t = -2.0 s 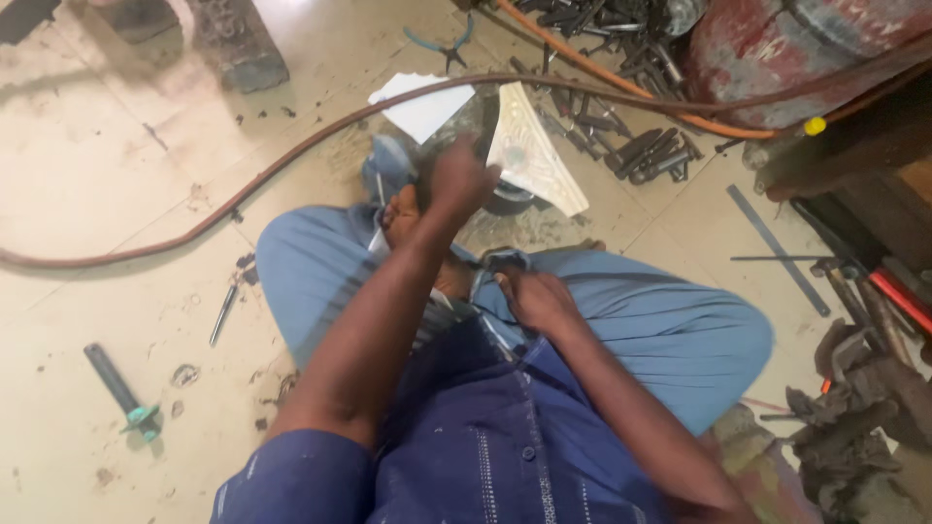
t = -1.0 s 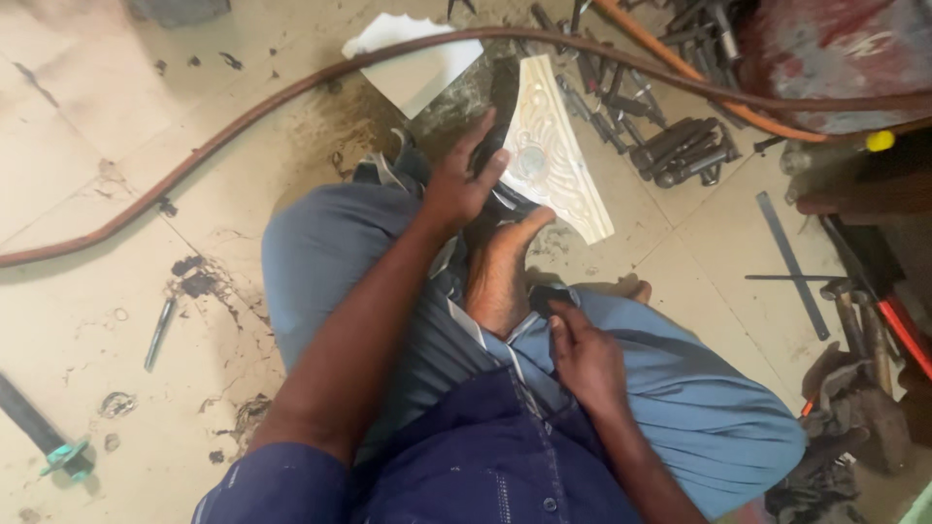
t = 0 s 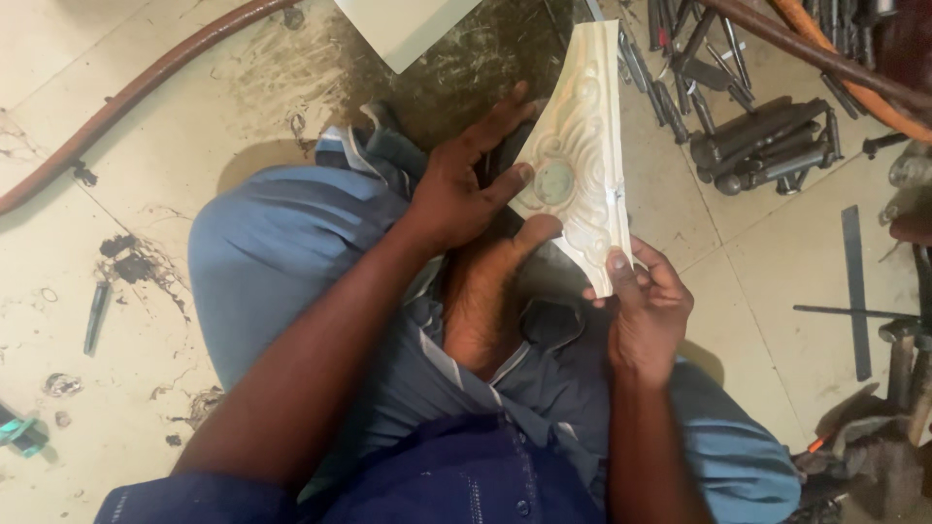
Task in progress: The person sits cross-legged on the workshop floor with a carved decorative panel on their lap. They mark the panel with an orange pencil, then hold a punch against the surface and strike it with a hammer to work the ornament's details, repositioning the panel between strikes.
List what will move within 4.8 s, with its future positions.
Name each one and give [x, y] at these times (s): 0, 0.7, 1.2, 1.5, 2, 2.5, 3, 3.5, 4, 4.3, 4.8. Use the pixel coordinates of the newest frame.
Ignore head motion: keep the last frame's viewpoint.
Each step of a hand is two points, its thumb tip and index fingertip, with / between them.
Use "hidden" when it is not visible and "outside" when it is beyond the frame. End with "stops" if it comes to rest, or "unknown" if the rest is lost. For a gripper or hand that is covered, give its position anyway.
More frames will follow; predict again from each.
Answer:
carved triangular metal panel: [577, 163] [591, 172] [591, 159] [591, 160] [556, 140] [520, 144] [555, 159] [605, 179] [616, 197] [617, 206] [609, 213]
orange pencil: [768, 474] [768, 474] [768, 474] [768, 474] [768, 474] [768, 474] [768, 474] [844, 309] [674, 249] [676, 272] [800, 257]
left hand: [525, 176]/[531, 111] [542, 185]/[550, 117] [525, 156]/[517, 85] [525, 157]/[517, 92] [477, 161]/[490, 92] [435, 159]/[427, 124] [476, 179]/[499, 101] [535, 209]/[565, 93] [556, 208]/[602, 124] [564, 197]/[603, 114] [570, 178]/[601, 123]
right hand: [616, 254]/[618, 240] [631, 264]/[630, 248] [654, 261]/[628, 243] [679, 289]/[654, 273] [580, 337]/[590, 309] [805, 465]/[816, 455] [839, 414]/[854, 426] [809, 304]/[838, 292] [637, 249]/[661, 222] [655, 256]/[651, 242] [849, 245]/[827, 250]

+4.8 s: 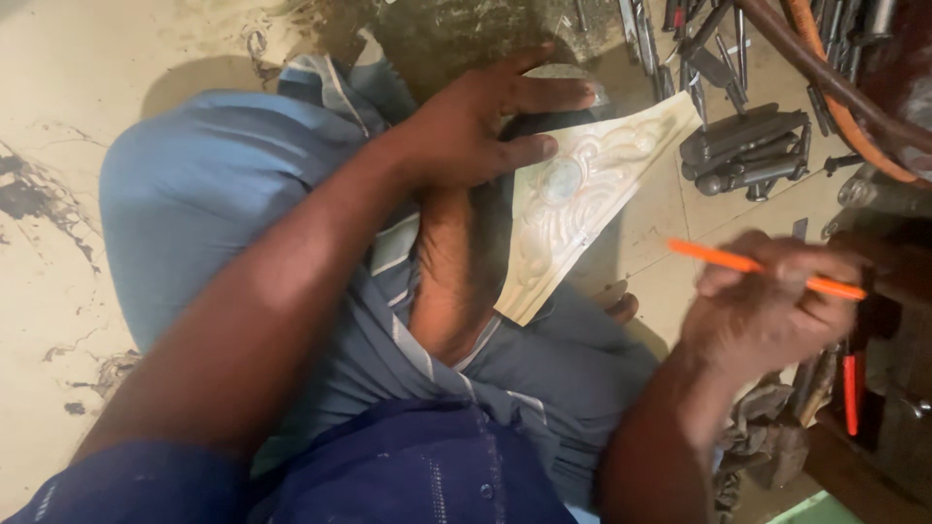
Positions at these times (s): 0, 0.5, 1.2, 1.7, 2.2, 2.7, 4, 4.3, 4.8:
orange pencil: [760, 268] [673, 208] [639, 222] [635, 221] [635, 220] [639, 222] [646, 220] stops
right hand: [799, 259]/[778, 261] [661, 210]/[673, 197] [601, 195]/[601, 188] [590, 190]/[594, 185] [594, 190]/[593, 185] [589, 194]/[591, 188] [600, 190]/[604, 188] [604, 194]/[605, 189] [596, 190]/[597, 184]

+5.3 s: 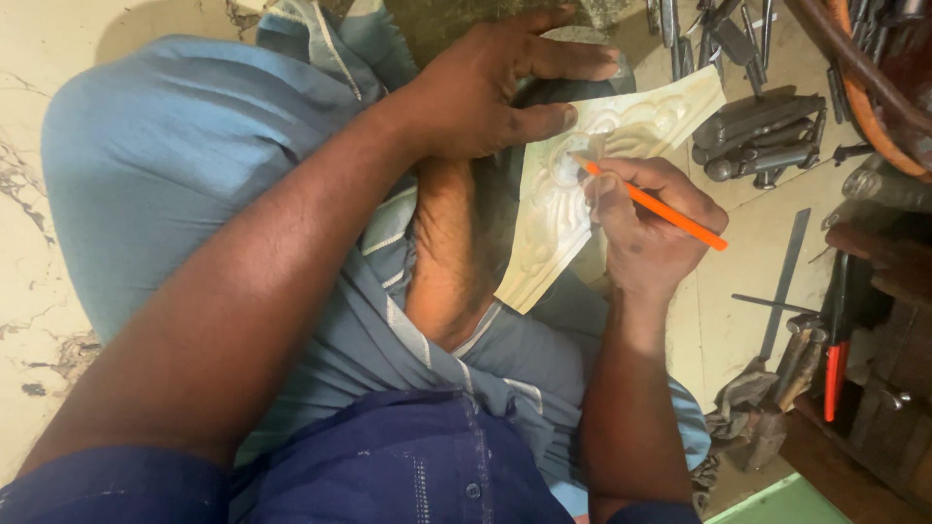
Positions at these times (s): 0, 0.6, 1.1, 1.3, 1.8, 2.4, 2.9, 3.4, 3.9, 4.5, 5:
orange pencil: [651, 202] [651, 204] [678, 209] [663, 211] stops
right hand: [608, 171]/[608, 166] [608, 173]/[608, 167] [635, 183]/[634, 179] [626, 184]/[626, 177] [621, 180]/[621, 175] [626, 182]/[624, 181] [628, 179]/[629, 179] [615, 185]/[615, 176] [619, 188]/[620, 183] [622, 178]/[622, 172] [624, 177]/[624, 172]

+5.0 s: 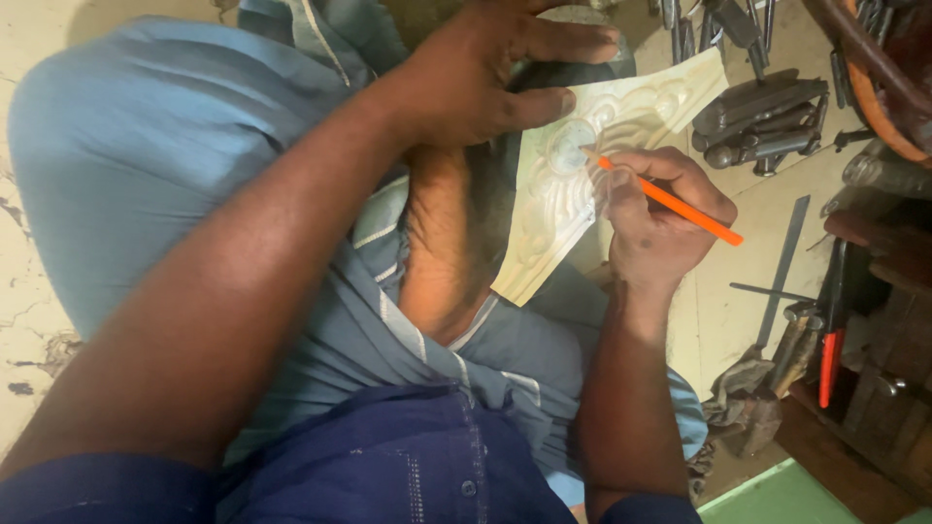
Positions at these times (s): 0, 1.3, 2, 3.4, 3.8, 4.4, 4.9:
right hand: [621, 166]/[621, 161] [621, 175]/[622, 170] [622, 170]/[624, 167] [601, 174]/[604, 169] [626, 177]/[623, 177] [607, 183]/[613, 176] [608, 180]/[614, 177]

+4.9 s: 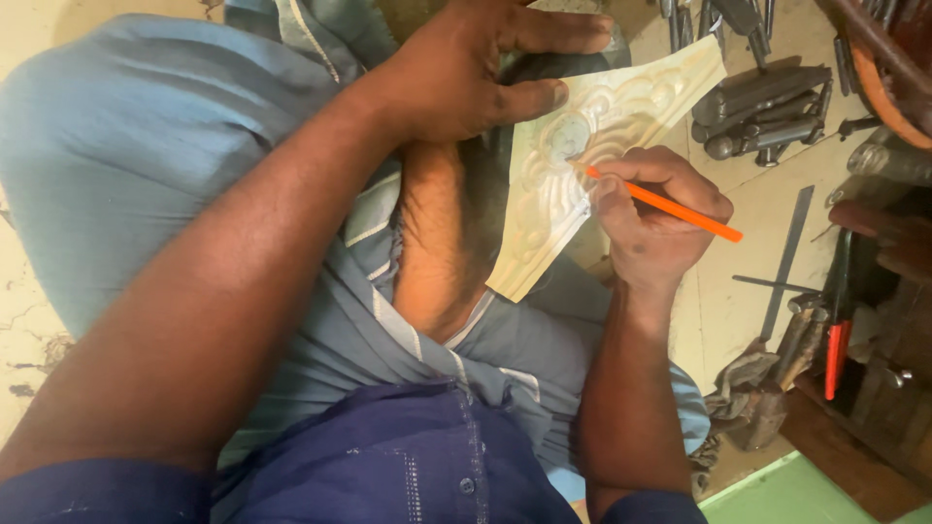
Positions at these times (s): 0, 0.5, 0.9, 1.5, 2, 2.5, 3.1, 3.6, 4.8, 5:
carved triangular metal panel: [582, 150] [580, 149] [578, 152] [582, 152] [579, 152] [580, 152] [586, 147] [594, 142] [587, 136] [584, 122]
orange pencil: [660, 202] [672, 198] [662, 191] [661, 191] [664, 193] [681, 198] [692, 193] [644, 80] [496, 471] [507, 424]
left hand: [550, 100]/[594, 40] [554, 103]/[598, 41] [557, 101]/[602, 40] [551, 101]/[597, 41] [554, 102]/[599, 41] [553, 102]/[595, 43] [538, 113]/[589, 33] [529, 128]/[560, 32] [518, 116]/[550, 62] [500, 127]/[533, 63]
right hand: [606, 173]/[611, 170] [625, 165]/[630, 162] [624, 157]/[623, 149] [621, 155]/[621, 148] [625, 160]/[625, 153] [649, 178]/[651, 171] [658, 156]/[690, 117] [631, 105]/[689, 52] [493, 354]/[504, 340] [498, 322]/[510, 309]

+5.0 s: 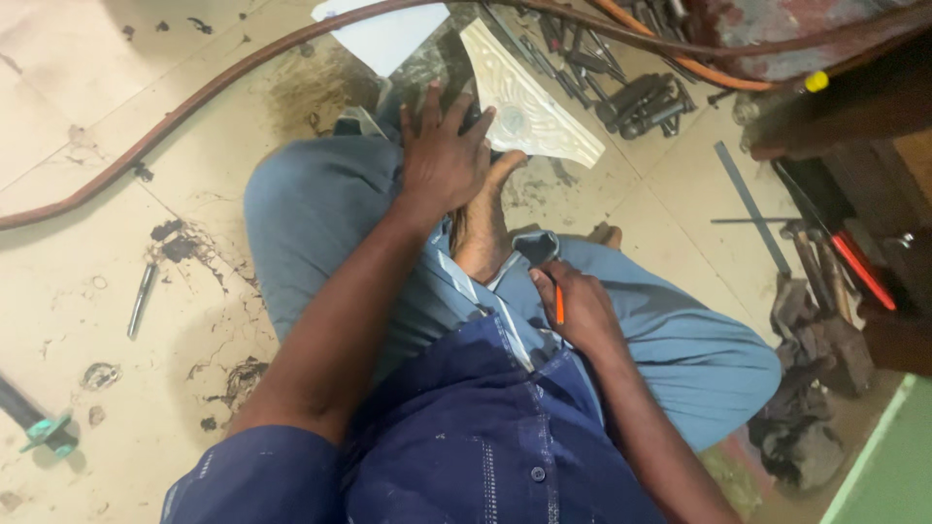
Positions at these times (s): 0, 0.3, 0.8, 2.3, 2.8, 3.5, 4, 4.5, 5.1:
carved triangular metal panel: [521, 109] [523, 103] [512, 126] [519, 103] stops
orange pencil: [559, 303] [594, 286] [596, 206] [596, 180] stops
left hand: [485, 151]/[490, 112] [480, 148]/[486, 116] [413, 80]/[384, 49] [424, 111]/[395, 82] [437, 117]/[417, 94] [441, 119]/[420, 95] [439, 124]/[419, 102] [441, 114]/[420, 92] [435, 127]/[419, 90]
right hand: [534, 274]/[541, 272] [562, 267]/[568, 240] [603, 199]/[604, 187] [619, 157]/[624, 153] [627, 126]/[631, 119] [557, 79]/[558, 71] [545, 70]/[558, 73] [549, 63]/[568, 63] [662, 249]/[670, 243]

